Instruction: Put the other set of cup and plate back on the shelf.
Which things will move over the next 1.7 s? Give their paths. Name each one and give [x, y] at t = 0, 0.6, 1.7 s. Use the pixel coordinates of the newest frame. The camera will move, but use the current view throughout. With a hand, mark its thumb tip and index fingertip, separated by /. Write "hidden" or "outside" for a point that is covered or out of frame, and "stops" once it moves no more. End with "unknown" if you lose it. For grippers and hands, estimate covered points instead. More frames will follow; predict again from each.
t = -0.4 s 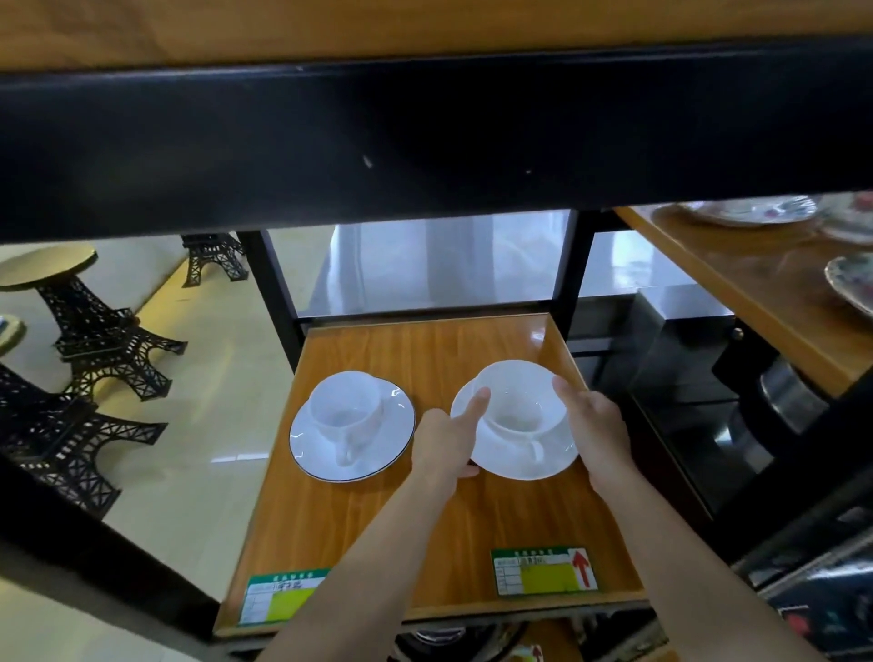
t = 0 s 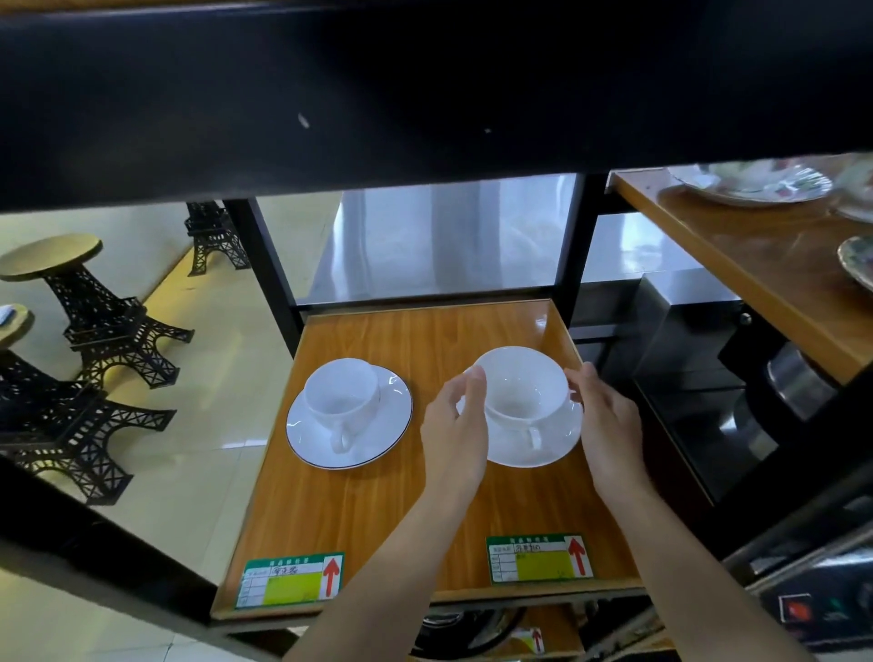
left hand: [475, 365]/[477, 365] [286, 351]/[294, 345] [378, 366]/[372, 354]
right hand: [585, 365]/[560, 367] [481, 332]/[461, 332] [488, 330]/[479, 331]

